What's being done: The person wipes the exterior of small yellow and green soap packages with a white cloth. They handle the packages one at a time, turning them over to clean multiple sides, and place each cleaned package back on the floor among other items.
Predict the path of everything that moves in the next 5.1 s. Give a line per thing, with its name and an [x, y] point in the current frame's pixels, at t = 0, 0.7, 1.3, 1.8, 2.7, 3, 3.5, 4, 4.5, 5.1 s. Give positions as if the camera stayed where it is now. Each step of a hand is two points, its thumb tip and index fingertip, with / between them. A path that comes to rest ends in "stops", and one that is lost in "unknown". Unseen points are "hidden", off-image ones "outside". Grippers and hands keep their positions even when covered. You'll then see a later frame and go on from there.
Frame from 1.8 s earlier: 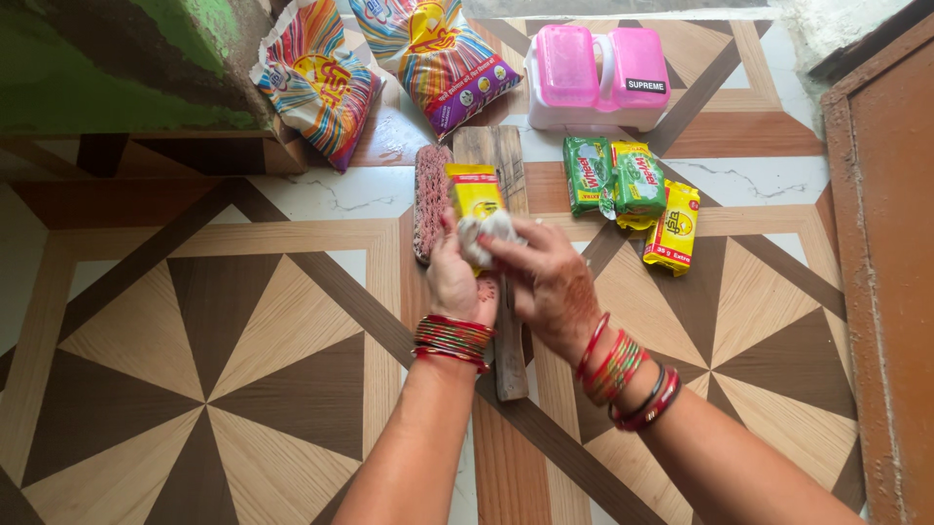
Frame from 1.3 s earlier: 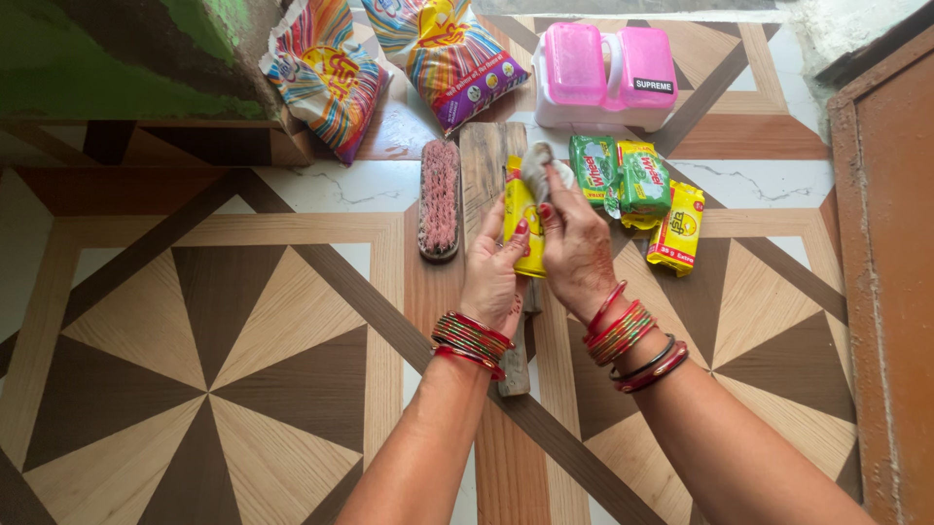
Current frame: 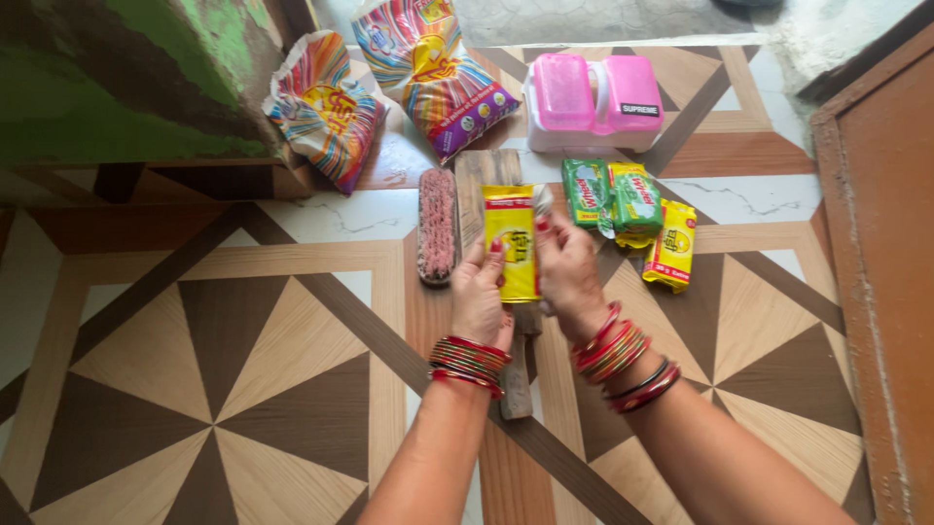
white cloth: [543, 204] [538, 301] [588, 249] [583, 213] [512, 227] [527, 216] [488, 230] [509, 218] [524, 206] [524, 205]
yellow soap package: [511, 244] [504, 231] [525, 264] [528, 262] [507, 270] [517, 264] [510, 228] [500, 267] [512, 263] [514, 265]
left hand: [498, 242]/[507, 224] [499, 233]/[487, 211] [518, 259]/[516, 243] [542, 274]/[530, 236] [528, 284]/[523, 233] [531, 275]/[507, 223] [479, 240]/[490, 226] [502, 253]/[507, 226] [500, 254]/[511, 234] [502, 250]/[516, 232]
right hand: [540, 222]/[517, 227] [521, 271]/[509, 253] [574, 240]/[567, 230] [612, 199]/[613, 168] [535, 251]/[517, 233] [544, 237]/[529, 217] [509, 290]/[492, 240] [525, 261]/[515, 213] [535, 235]/[520, 204] [540, 234]/[524, 204]

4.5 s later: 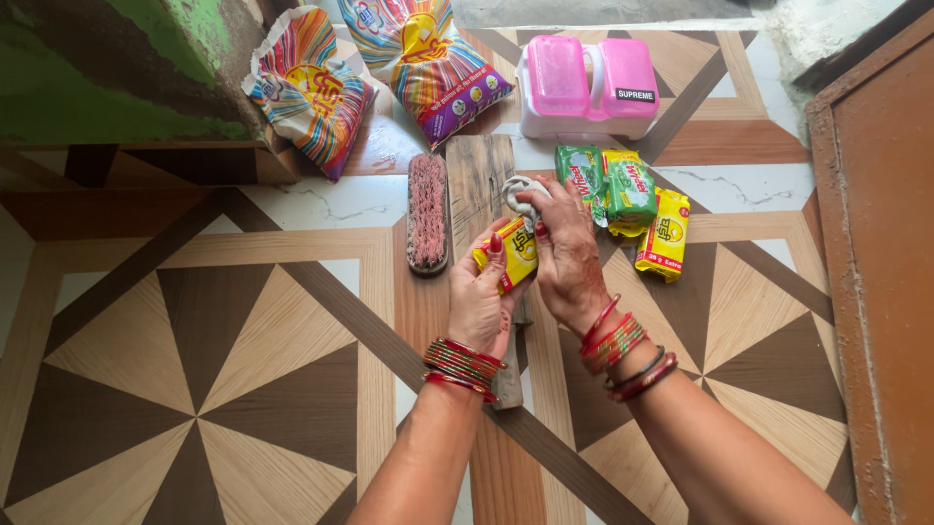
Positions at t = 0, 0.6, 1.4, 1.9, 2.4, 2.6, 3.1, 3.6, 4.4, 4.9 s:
white cloth: [522, 194] [522, 193] [546, 198] [538, 207] [471, 246] [498, 217] [490, 213] [457, 248] [474, 224] [507, 212]
yellow soap package: [509, 252] [511, 254] [523, 251] [498, 244] [482, 257] [506, 284] [493, 283] [471, 279] [484, 285] [505, 281]
left hand: [497, 243]/[508, 223] [499, 239]/[513, 221] [504, 239]/[524, 225] [462, 237]/[471, 232] [470, 249]/[493, 221] [484, 244]/[514, 223] [462, 242]/[499, 220] [451, 253]/[486, 219] [456, 240]/[488, 215] [484, 237]/[513, 227]
right hand: [533, 223]/[518, 191] [538, 222]/[522, 191] [565, 206]/[554, 186] [558, 233]/[548, 201] [500, 275]/[481, 247] [513, 233]/[496, 213] [513, 253]/[488, 212] [494, 290]/[463, 248] [497, 252]/[469, 222] [520, 233]/[509, 205]

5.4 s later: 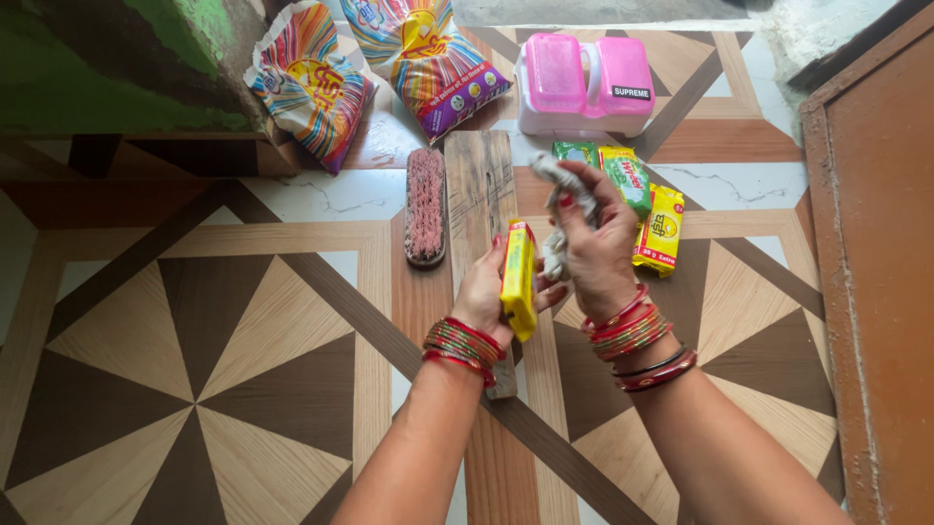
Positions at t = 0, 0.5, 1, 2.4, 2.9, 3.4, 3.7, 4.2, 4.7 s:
white cloth: [562, 201] [505, 208] [545, 189] [694, 236] [676, 205] [639, 160] [622, 163] [584, 188] [636, 145]
yellow soap package: [518, 277] [518, 283] [517, 268] [654, 224] [679, 197] stops
green soap package: [628, 182] [628, 182] [628, 182] [628, 182] [628, 182] [628, 182] [614, 130] [577, 149] [577, 178]
left hand: [496, 236]/[533, 247] [528, 250]/[512, 220] [518, 244]/[500, 226] [567, 249]/[538, 208] [558, 233]/[524, 158] [593, 239]/[565, 167] [595, 240]/[561, 167] [573, 242]/[537, 190] [582, 206]/[546, 146]
right hand: [555, 194]/[556, 167] [525, 221]/[510, 204] [562, 198]/[554, 173] [681, 230]/[693, 217] [652, 210]/[681, 197] [638, 173]/[652, 154] [623, 175]/[637, 155] [591, 192]/[599, 176] [640, 149]/[644, 140]

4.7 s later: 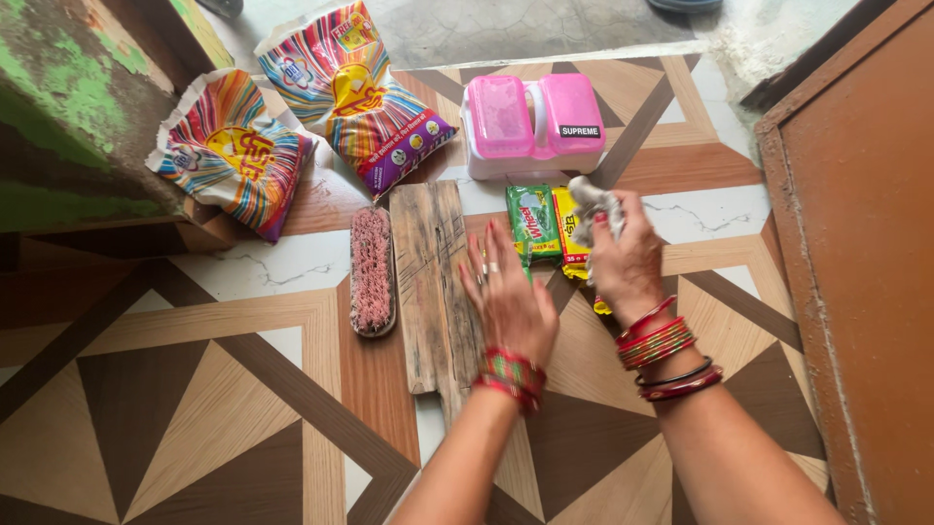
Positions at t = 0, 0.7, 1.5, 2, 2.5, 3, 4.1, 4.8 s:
white cloth: [593, 209] [568, 200] [572, 205] [532, 277] [544, 239] [446, 316] [440, 253] [428, 300]
yellow soap package: [569, 230] [569, 230] [572, 209] [498, 270] [480, 302] [476, 283] [457, 335] [449, 291]
green soap package: [514, 288] [514, 318] stops
left hand: [538, 282]/[490, 222] [555, 269]/[549, 209] [556, 273]/[555, 208] [474, 256]/[501, 233] [439, 284]/[475, 258] [390, 300]/[459, 275] [439, 300]/[457, 275] [392, 298]/[443, 273]
right hand: [597, 215]/[602, 202] [569, 204]/[581, 184] [579, 208]/[576, 186] [528, 269]/[530, 243] [557, 234]/[560, 205] [451, 358]/[432, 335] [445, 272]/[432, 254] [428, 361]/[435, 293]

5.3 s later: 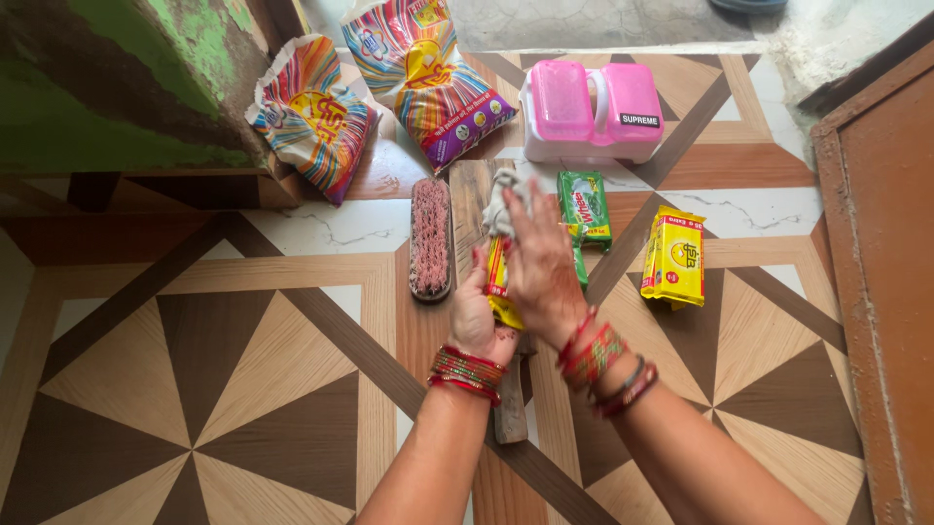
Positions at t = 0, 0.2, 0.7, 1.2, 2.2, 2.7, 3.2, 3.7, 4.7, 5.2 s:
white cloth: [504, 203] [470, 256] [483, 235] [477, 222] [488, 221] [472, 239] [533, 214] [498, 214] [489, 209] [474, 225]
yellow soap package: [501, 280] [493, 244] [490, 282] [486, 287] [495, 297] [482, 268] [517, 281] [503, 281] [499, 277] [483, 280]
left hand: [477, 251]/[508, 229] [444, 249]/[488, 236] [452, 252]/[492, 226] [448, 252]/[489, 225] [483, 264]/[492, 239] [454, 250]/[477, 229] [518, 264]/[518, 242] [483, 257]/[498, 235] [480, 254]/[489, 225] [462, 254]/[473, 227]
right hand: [512, 244]/[506, 188] [493, 309]/[472, 249] [500, 278]/[482, 225] [494, 257]/[473, 208] [498, 255]/[486, 205] [498, 283]/[468, 230] [542, 225]/[537, 199] [521, 245]/[513, 211] [509, 233]/[488, 204] [497, 246]/[478, 219]

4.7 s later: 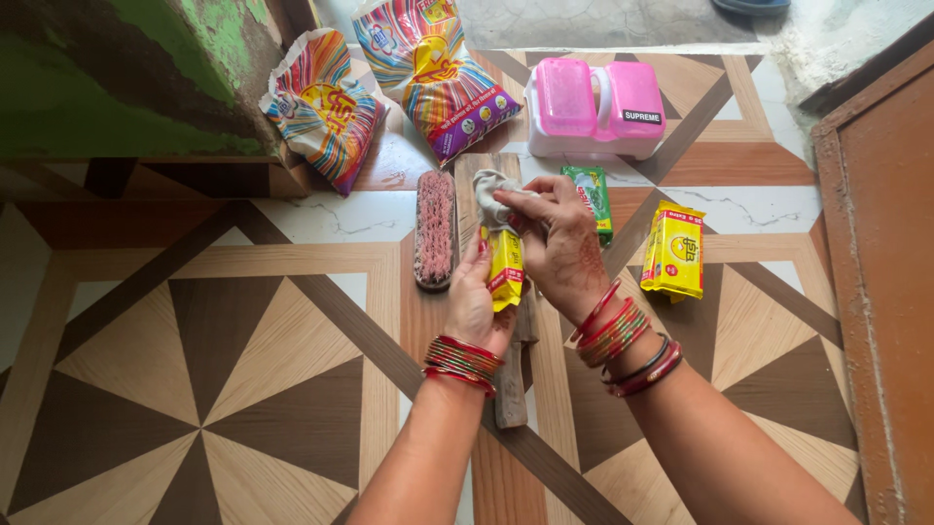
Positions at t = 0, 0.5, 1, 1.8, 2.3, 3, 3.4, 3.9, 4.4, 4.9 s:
white cloth: [496, 197] [481, 211] [497, 192] [460, 243] [472, 250] [474, 261] [493, 211] [491, 225] [553, 199] [545, 209]
yellow soap package: [504, 265] [488, 268] [503, 271] [458, 225] [476, 237] [473, 239] [511, 275] [493, 265] [511, 260] [505, 260]
left hand: [486, 242]/[494, 215] [468, 242]/[479, 217] [508, 248]/[511, 222] [449, 218]/[471, 208] [459, 233]/[480, 216] [461, 242]/[487, 223] [483, 244]/[509, 227] [458, 227]/[493, 215] [526, 257]/[516, 230] [521, 257]/[503, 220]
right hand: [515, 220]/[496, 192] [504, 233]/[485, 205] [515, 209]/[507, 178] [493, 272]/[478, 241] [496, 279]/[483, 254] [506, 283]/[485, 256] [518, 230]/[505, 200] [514, 246]/[504, 213] [572, 202]/[564, 176] [578, 230]/[546, 194]

